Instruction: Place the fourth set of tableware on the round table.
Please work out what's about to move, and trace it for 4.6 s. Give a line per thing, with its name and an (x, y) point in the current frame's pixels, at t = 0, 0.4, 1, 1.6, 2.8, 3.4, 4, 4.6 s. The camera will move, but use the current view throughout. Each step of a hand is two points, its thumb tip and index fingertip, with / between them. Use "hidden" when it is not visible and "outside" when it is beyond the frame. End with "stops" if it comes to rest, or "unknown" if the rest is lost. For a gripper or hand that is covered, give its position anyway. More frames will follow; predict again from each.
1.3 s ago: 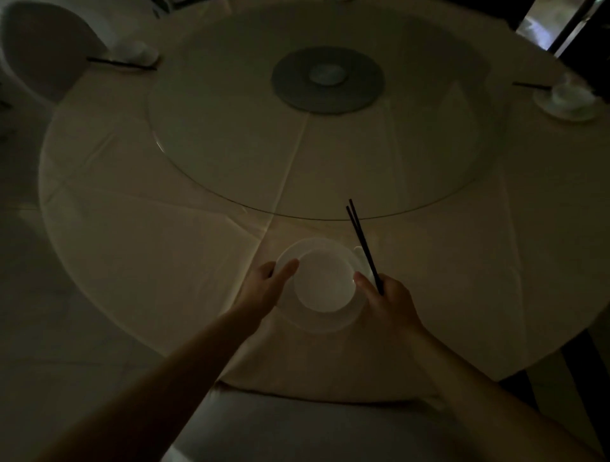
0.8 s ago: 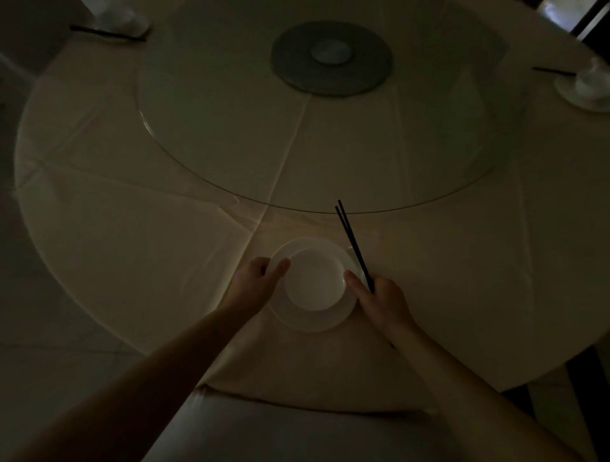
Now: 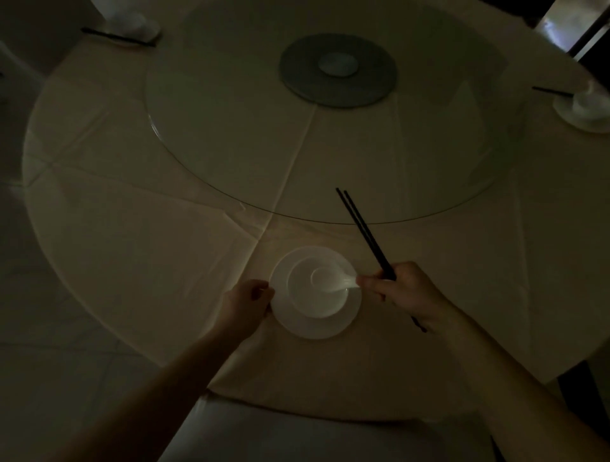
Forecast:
white ceramic spoon: (334, 280) (328, 291) (331, 287) stops
pair of black chopsticks: (379, 257) (365, 266) (420, 271) (408, 302) (349, 296) (341, 301) stops
left hand: (269, 290)/(270, 290) (266, 292)/(270, 303) (259, 289)/(258, 303) (399, 380)/(398, 387) (353, 357)/(352, 366) (258, 307)/(261, 309) (268, 298)/(272, 289) (260, 287)/(267, 279)
right hand: (358, 278)/(372, 294) (341, 286)/(362, 297) (409, 265)/(400, 287) (395, 301)/(381, 320) (339, 323)/(348, 341) (366, 301)/(359, 304) (358, 295)/(358, 295) (352, 287)/(351, 286)

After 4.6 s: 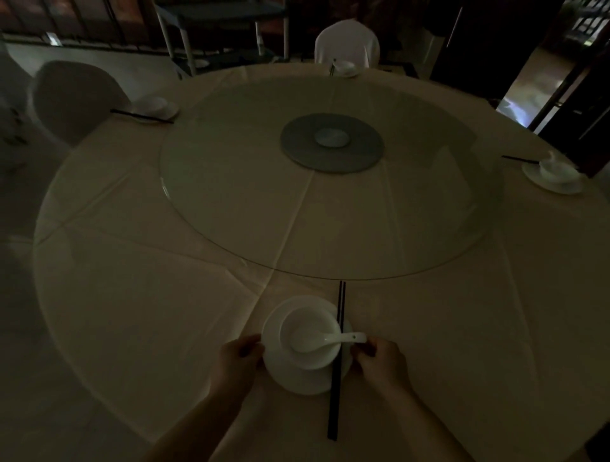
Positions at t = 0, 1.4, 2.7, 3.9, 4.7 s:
left hand: (260, 347)/(267, 339) (250, 355)/(243, 344) outside outside (125, 62)/(131, 65)
right hand: (354, 347)/(353, 346) (368, 364)/(372, 374) outside (7, 33)/(26, 43) (114, 99)/(119, 108)

